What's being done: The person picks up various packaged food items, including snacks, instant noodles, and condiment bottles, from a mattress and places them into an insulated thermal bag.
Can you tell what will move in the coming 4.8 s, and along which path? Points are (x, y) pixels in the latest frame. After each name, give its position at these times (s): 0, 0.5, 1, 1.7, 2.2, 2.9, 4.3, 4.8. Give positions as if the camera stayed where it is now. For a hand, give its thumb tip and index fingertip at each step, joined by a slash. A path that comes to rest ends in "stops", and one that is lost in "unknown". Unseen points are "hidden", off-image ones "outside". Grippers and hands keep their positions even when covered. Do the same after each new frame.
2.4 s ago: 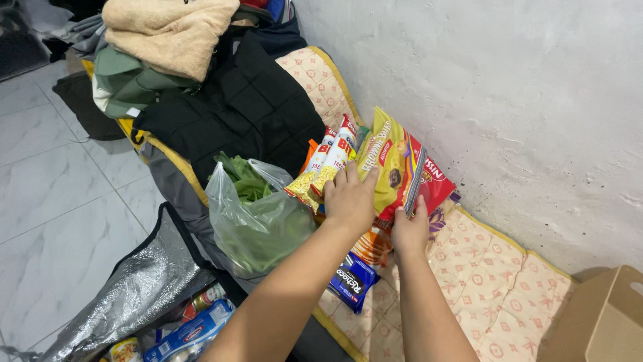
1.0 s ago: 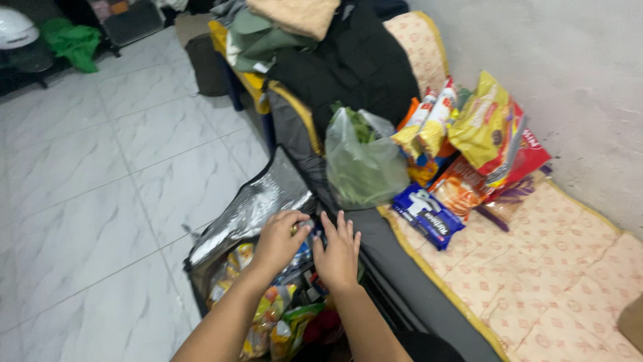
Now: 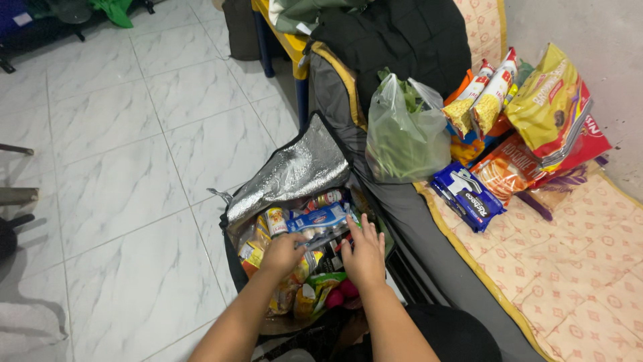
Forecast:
small orange and white snack pack: (304, 301) (311, 282) (316, 265) (356, 224) (358, 225) (386, 211) (466, 168) (465, 169)
left hand: (304, 249)/(305, 242) (315, 303)/(314, 282) (320, 276)/(321, 259) (367, 228)/(352, 198) (369, 224)/(353, 204) (381, 234)/(373, 210) (458, 182)/(445, 166) (462, 184)/(447, 162)
right hand: (345, 242)/(349, 216) (347, 240)/(351, 215) (351, 241)/(356, 216) (342, 242)/(359, 213) (344, 240)/(360, 220) (389, 213)/(390, 209) (444, 215)/(426, 206) (443, 215)/(428, 202)

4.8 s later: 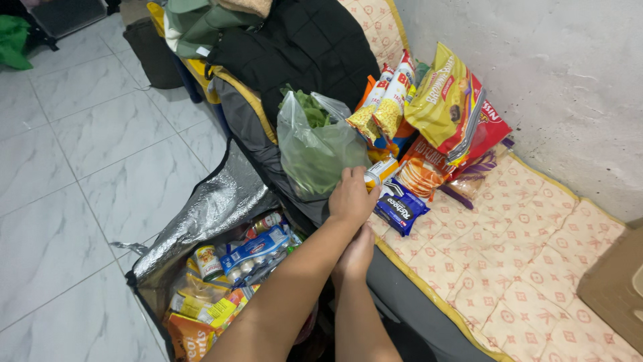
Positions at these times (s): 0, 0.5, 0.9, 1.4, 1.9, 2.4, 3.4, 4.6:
yellow Egg Cracklets packet: hidden hidden hidden hidden hidden (289, 241) (298, 224) (369, 190)
left hand: (379, 188)/(363, 169) (313, 209)/(303, 204) (270, 277)/(268, 278) (248, 324)/(244, 312) (241, 304)/(243, 302) (277, 271)/(276, 269) (287, 208)/(298, 210) (359, 211)/(348, 182)
right hand: (368, 222)/(353, 212) (333, 220)/(337, 211) (301, 235)/(312, 223) (300, 240)/(311, 228) (304, 237)/(312, 229) (332, 222)/(305, 236) (314, 233)/(314, 223) (377, 213)/(380, 203)

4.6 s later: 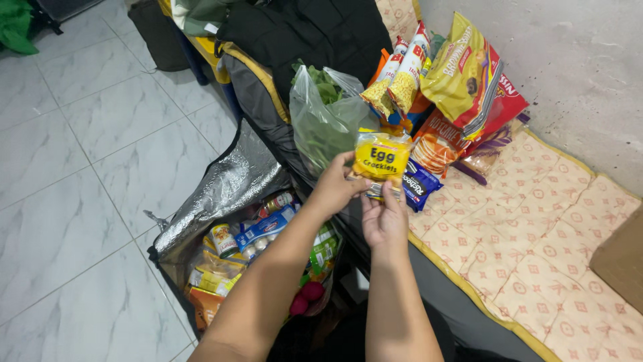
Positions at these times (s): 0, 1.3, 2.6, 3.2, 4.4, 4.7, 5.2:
yellow Egg Cracklets packet: (381, 162) (419, 166) stops
small flat yellow packet: hidden hidden hidden hidden (311, 206) (356, 204) (442, 214)
left hand: (371, 183)/(359, 155) (383, 167)/(374, 160) (287, 289)/(279, 283) (288, 279)/(284, 274) (307, 201)/(305, 194) (353, 201)/(345, 194) (439, 215)/(436, 200)
right hand: (388, 184)/(391, 175) (387, 190)/(394, 184) (307, 201)/(320, 188) (311, 201)/(323, 190) (325, 209)/(319, 209) (390, 203)/(395, 198) (432, 230)/(438, 224)

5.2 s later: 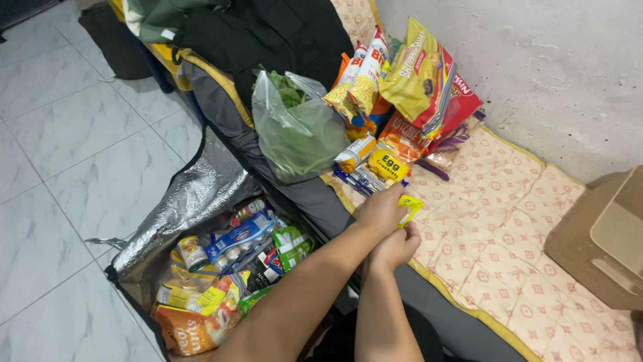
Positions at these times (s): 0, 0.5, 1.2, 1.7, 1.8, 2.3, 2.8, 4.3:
small flat yellow packet: (409, 209) (401, 203) (395, 211) stops
green instant noodle packet: (259, 302) (259, 302) (259, 302) (255, 292) (254, 290) (251, 279) (257, 233) (309, 197)
left hand: (405, 211)/(403, 196) (365, 195)/(365, 185) (258, 271)/(258, 264) (267, 291)/(263, 284) (263, 293)/(262, 286) (251, 280)/(246, 266) (250, 235)/(253, 217) (287, 210)/(284, 207)
right hand: (401, 225)/(406, 219) (386, 217)/(394, 211) (267, 230)/(272, 213) (295, 210)/(300, 202) (302, 209)/(306, 203) (299, 213)/(303, 208) (265, 244)/(280, 216) (317, 200)/(320, 198)

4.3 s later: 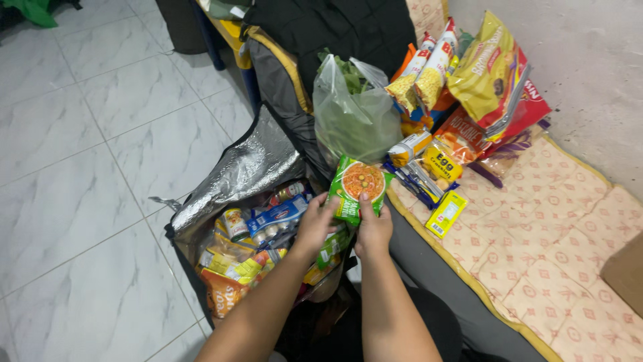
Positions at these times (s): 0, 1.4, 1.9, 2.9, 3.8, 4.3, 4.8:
green instant noodle packet: (360, 189) (489, 185) (499, 190) (488, 198) stops
green instant noodle packet: (333, 247) (333, 247) (329, 242) (322, 232) (349, 208) (339, 214) (341, 212)
left hand: (334, 199)/(329, 196) (421, 199)/(417, 195) (350, 223)/(340, 210) (309, 236)/(314, 217) (340, 227)/(340, 221) (326, 188)/(326, 183) (325, 177)/(327, 176)
right hand: (366, 194)/(367, 191) (484, 195)/(497, 203) (479, 198)/(523, 204) (351, 214)/(355, 214) (353, 204)/(353, 196) (342, 214)/(338, 198) (344, 214)/(340, 198)

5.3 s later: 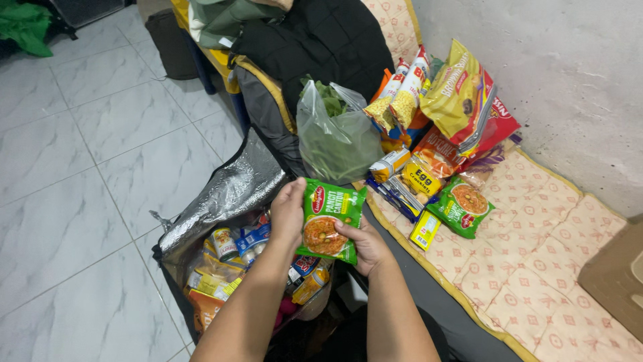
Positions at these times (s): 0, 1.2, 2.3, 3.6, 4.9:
green instant noodle packet: (331, 221) (465, 199) (457, 195) stops
red and blue Bread Stix packet: (305, 263) (305, 263) (305, 263) (321, 246) (342, 189)
left hand: (304, 181)/(307, 181) (450, 202)/(443, 198) (309, 205)/(309, 206) (316, 262)/(307, 258) (322, 164)/(325, 167)
right hand: (335, 223)/(333, 207) (456, 218)/(480, 226) (348, 189)/(359, 174) (326, 204)/(333, 189) (362, 190)/(352, 194)

